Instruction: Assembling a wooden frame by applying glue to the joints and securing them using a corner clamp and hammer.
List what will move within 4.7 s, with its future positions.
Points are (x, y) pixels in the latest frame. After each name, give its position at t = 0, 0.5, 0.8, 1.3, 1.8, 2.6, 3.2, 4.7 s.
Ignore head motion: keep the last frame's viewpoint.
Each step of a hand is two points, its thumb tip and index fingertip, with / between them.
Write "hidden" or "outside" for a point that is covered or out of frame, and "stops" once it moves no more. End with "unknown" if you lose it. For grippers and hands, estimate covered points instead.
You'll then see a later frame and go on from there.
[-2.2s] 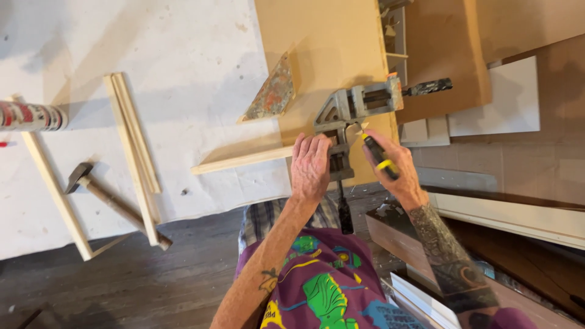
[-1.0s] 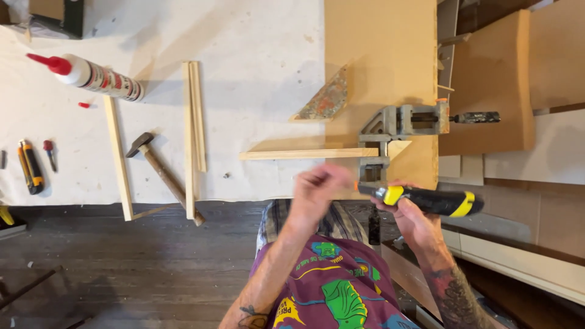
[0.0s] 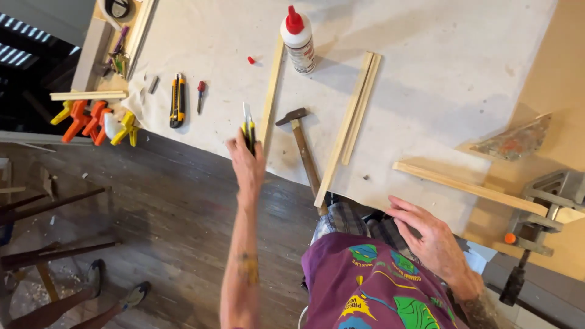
long pale wooden strip: (344, 129) (344, 129) (347, 126) (353, 134) (390, 193) (444, 262) (449, 269) (411, 263)
short pale wooden strip: (362, 110) (362, 110) (362, 108) (374, 112) (425, 189) (496, 271) (499, 287) (462, 277)
left hand: (256, 145)/(242, 131) (303, 119)/(291, 106) (371, 116)/(349, 83) (378, 123)/(376, 88) (420, 195)/(433, 172) (470, 276)/(489, 262) (541, 285)/(578, 283) (510, 282)/(535, 275)
right hand: (396, 224)/(385, 212) (383, 213)/(375, 204) (381, 196)/(374, 188) (416, 145)/(419, 136) (462, 151)/(464, 137) outside/(566, 238) (583, 293)/(573, 257) (544, 289)/(540, 247)

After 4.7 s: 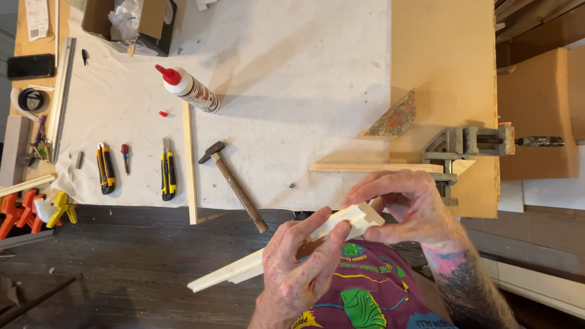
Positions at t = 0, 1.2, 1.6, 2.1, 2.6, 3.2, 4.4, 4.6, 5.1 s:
white glue bottle with red nozzle: (191, 90) (191, 90) (200, 93) (242, 62) (281, 85) (303, 92) (290, 74) (262, 40) (252, 44)
long pale wooden strip: (277, 249) (211, 263) (154, 307) (176, 272) (218, 255) (224, 260) (213, 266) (191, 273) (154, 297)
short pale wooden strip: (309, 247) (238, 253) (173, 291) (199, 262) (240, 255) (245, 258) (237, 263) (214, 267) (175, 285)
left hand: (340, 238)/(344, 226) (268, 224)/(260, 207) (198, 257)/(181, 245) (230, 233)/(214, 215) (278, 235)/(269, 214) (283, 237)/(275, 216) (275, 241)/(267, 220) (251, 242)/(237, 222) (203, 253)/(186, 234)
right hand: (364, 234)/(354, 202) (312, 115)/(287, 140) (221, 80)/(192, 93) (257, 38)/(249, 50) (295, 65)/(282, 68) (318, 64)/(292, 62) (279, 55)/(274, 50) (249, 9)/(241, 23) (250, 60)/(253, 61)

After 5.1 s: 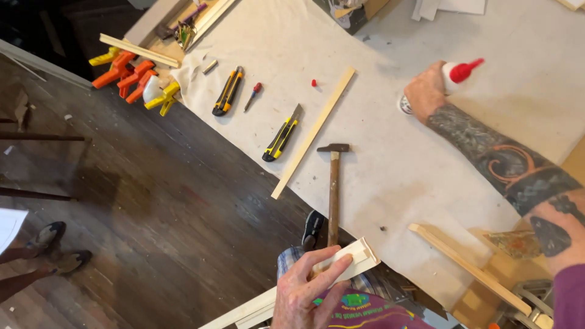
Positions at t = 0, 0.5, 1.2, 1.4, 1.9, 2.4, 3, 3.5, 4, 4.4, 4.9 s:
white glue bottle with red nozzle: (437, 86) (427, 93) stops
long pale wooden strip: (279, 289) (300, 279) outside outside outside outside outside outside outside outside outside
short pale wooden strip: (306, 292) (323, 288) outside outside outside outside outside outside outside outside outside
left hand: (345, 278)/(350, 255) (363, 285)/(370, 261) outside outside outside outside outside outside outside outside outside
right hand: (423, 97)/(420, 97) (405, 158)/(390, 147) outside outside outside outside outside outside outside outside outside

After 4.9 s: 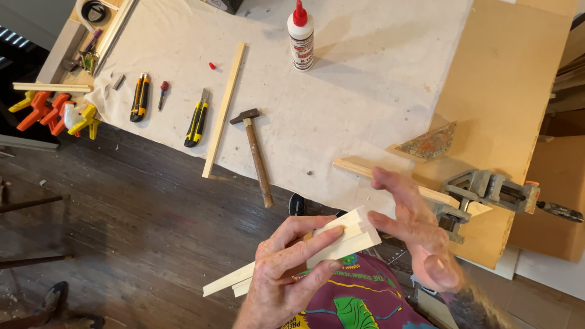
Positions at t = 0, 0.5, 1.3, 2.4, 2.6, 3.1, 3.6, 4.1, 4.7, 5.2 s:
long pale wooden strip: (283, 251) (320, 260) (368, 205) (503, 138) (498, 136) (497, 136) (495, 143) (495, 143) (496, 143) (492, 141)
short pale wooden strip: (305, 262) (407, 275) (417, 259) (480, 177) (477, 171) (486, 165) (515, 169) stops
mottled triangular square: (431, 143) (431, 143) (431, 143) (431, 143) (431, 143) (431, 143) (453, 149) (481, 179) stops
left hand: (337, 262)/(338, 230) (367, 267)/(367, 235) (406, 286)/(419, 286) (431, 184)/(435, 184) (438, 193)/(430, 188) (440, 194)/(436, 182) (435, 153)/(437, 141) (459, 180)/(469, 166) (455, 183)/(465, 167) (455, 182)/(466, 164)
right hand: (433, 258)/(367, 225) (469, 263)/(402, 233) (415, 315)/(426, 254) (494, 147)/(529, 127) (487, 142)/(521, 122) (481, 142)/(516, 123) (488, 152)/(513, 138) (496, 151)/(513, 140) (498, 151)/(513, 140) (488, 149)/(508, 137)

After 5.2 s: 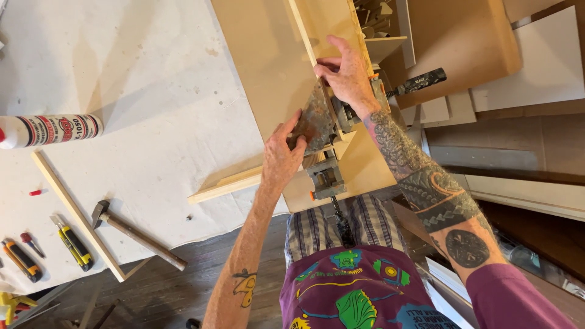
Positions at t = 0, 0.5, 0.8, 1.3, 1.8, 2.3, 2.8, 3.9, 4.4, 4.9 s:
short pale wooden strip: (256, 171) (256, 171) (256, 171) (257, 179) (273, 168) (274, 157) (269, 149) (271, 148) (270, 154) (257, 152)
wooden strip with mitered end: (256, 181) (256, 181) (256, 181) (259, 181) (297, 168) (302, 165) (300, 166) (297, 167) stops
left hand: (299, 139)/(299, 110) (304, 138)/(300, 114) (306, 141)/(300, 110) (308, 139)/(312, 103) (307, 143)/(314, 141) (305, 170)/(320, 156) (304, 167)/(314, 156) (301, 157)/(313, 156) (296, 160)/(314, 159) (321, 167)/(321, 149)
right hand: (314, 70)/(327, 36) (330, 78)/(337, 53) (303, 197)/(296, 192) (280, 180)/(273, 178) (321, 170)/(311, 167) (334, 168)/(328, 162) (340, 235)/(353, 223) (335, 235)/(348, 222) (339, 225)/(329, 228) (340, 220)/(352, 218)

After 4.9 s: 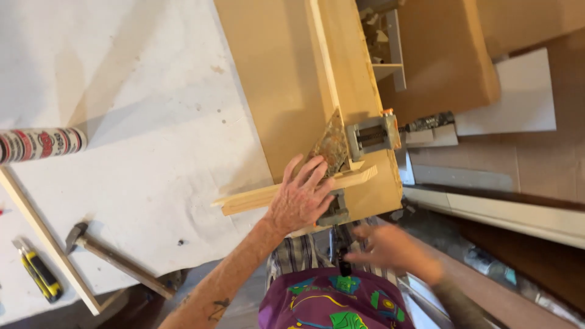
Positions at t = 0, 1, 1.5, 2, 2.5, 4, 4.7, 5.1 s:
left hand: (330, 192)/(331, 176) (346, 184)/(351, 164) (348, 178)/(347, 164) (348, 180)/(347, 166) (349, 181)/(348, 165) (349, 180)/(346, 164) (350, 183)/(345, 170) (344, 183)/(342, 169)
right hand: (345, 246)/(356, 243) (328, 66)/(336, 54) (429, 124)/(428, 95) (426, 106)/(439, 112) (422, 101)/(427, 126) (403, 128)/(418, 117) (376, 238)/(368, 252) (333, 243)/(349, 237)

